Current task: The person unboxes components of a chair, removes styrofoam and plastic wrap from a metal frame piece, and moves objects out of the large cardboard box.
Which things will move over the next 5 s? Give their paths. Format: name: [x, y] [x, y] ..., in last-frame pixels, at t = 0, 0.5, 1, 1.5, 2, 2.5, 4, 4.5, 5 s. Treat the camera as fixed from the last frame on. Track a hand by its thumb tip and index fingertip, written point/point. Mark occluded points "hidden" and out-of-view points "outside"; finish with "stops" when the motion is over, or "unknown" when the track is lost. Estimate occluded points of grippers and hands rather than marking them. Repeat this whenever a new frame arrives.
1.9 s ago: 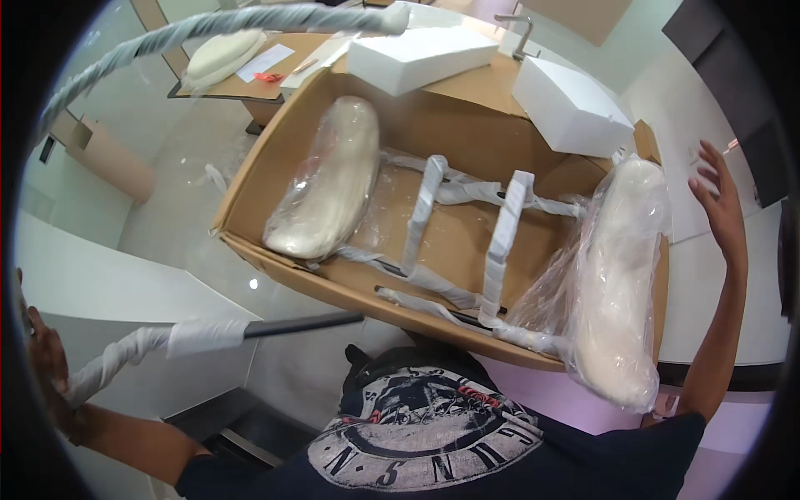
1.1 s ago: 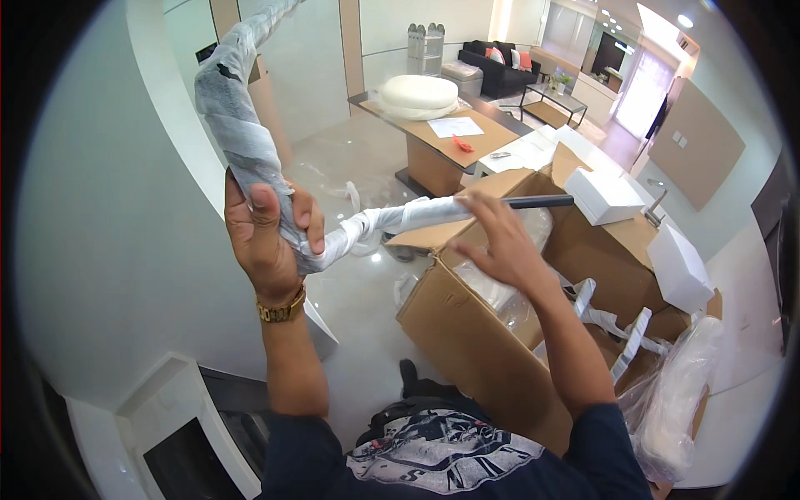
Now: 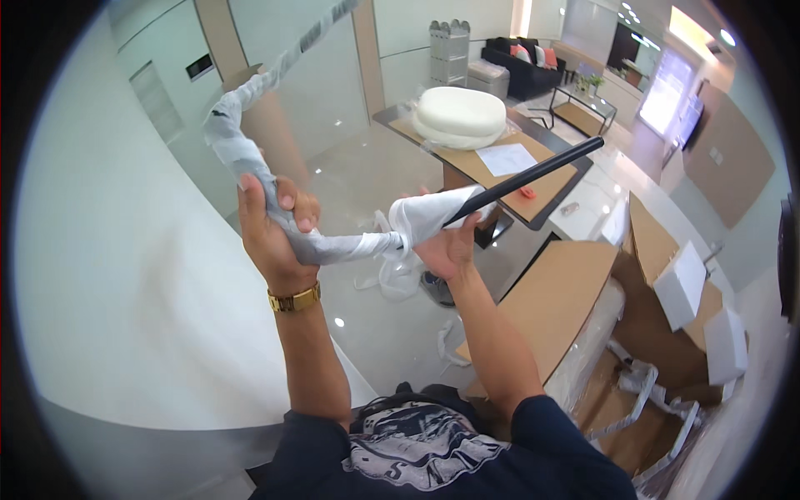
black metal chair frame: [250, 169] [297, 133] [329, 135] [307, 162] [296, 154] [275, 154] [310, 101] [332, 105] [326, 127]
white protective wrap strip: [375, 244] [338, 195] [353, 212] [340, 190] [315, 168] [319, 162] [307, 113] [329, 116] [306, 79]
left hand: [242, 180]/[267, 154] [298, 133]/[308, 136] [328, 141]/[336, 142] [285, 139]/[298, 142] [277, 157]/[284, 155] [250, 148]/[258, 146] [292, 115]/[313, 114] [315, 146]/[327, 141] [315, 149]/[325, 144]
right hand: [472, 209]/[424, 195] [367, 218]/[356, 194] [371, 233]/[371, 230] [369, 250]/[376, 245] [327, 189]/[327, 174] [354, 173]/[363, 179] [302, 130]/[310, 127] [316, 127]/[323, 131] [305, 74]/[320, 68]

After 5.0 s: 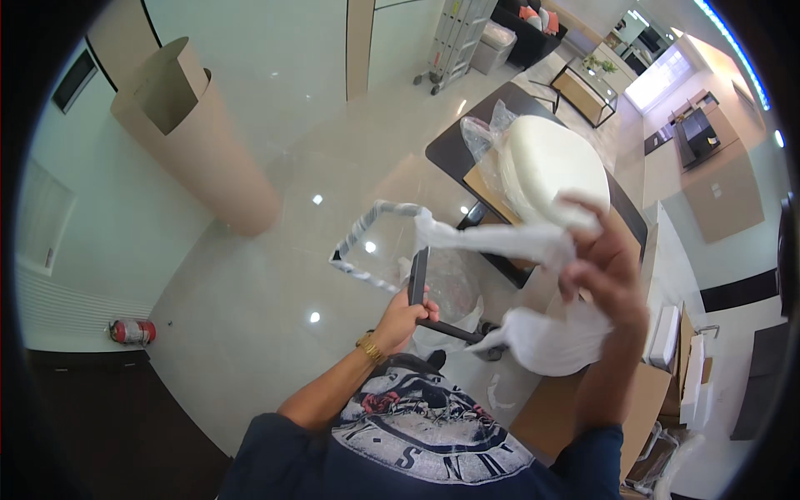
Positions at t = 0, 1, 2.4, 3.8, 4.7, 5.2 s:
black metal chair frame: [421, 244] [491, 265] [527, 271] [499, 259] [546, 261] [526, 327]
white protective wrap strip: [512, 242] [500, 287] [504, 239] [413, 251] [480, 280] [479, 305]
left hand: [424, 315]/[431, 290] [462, 357]/[478, 329] [471, 375]/[490, 352] [464, 359]/[473, 333] [499, 386]/[510, 363] [513, 284]/[500, 287]
right hand: [559, 279]/[552, 207] [502, 295]/[492, 289] [521, 276]/[515, 271] [376, 364]/[363, 330] [533, 266]/[536, 267] [524, 344]/[535, 298]

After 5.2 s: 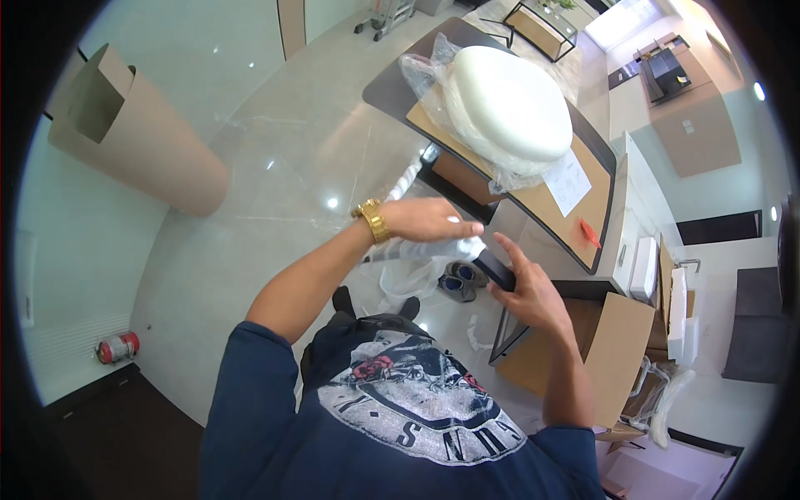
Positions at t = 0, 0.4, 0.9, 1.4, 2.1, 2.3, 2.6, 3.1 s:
black metal chair frame: [494, 269] [509, 273] [511, 260] [535, 261] [509, 292] [528, 287] [555, 280] [563, 284]
white protective wrap strip: [438, 250] [487, 251] [477, 235] [438, 233] [464, 203] [436, 168] [303, 207] [423, 231]
left hand: [472, 223]/[459, 227] [441, 279]/[459, 261] [466, 273]/[475, 262] [387, 220]/[382, 197] [446, 77]/[485, 91] [309, 25]/[356, 2] [99, 221]/[134, 111] [324, 199]/[316, 174]
right hand: [493, 289]/[501, 236] [504, 285]/[514, 251] [511, 282]/[525, 254] [529, 304]/[539, 286] [514, 328]/[520, 306] [522, 323]/[530, 307] [547, 314]/[553, 299] [565, 319]/[574, 299]

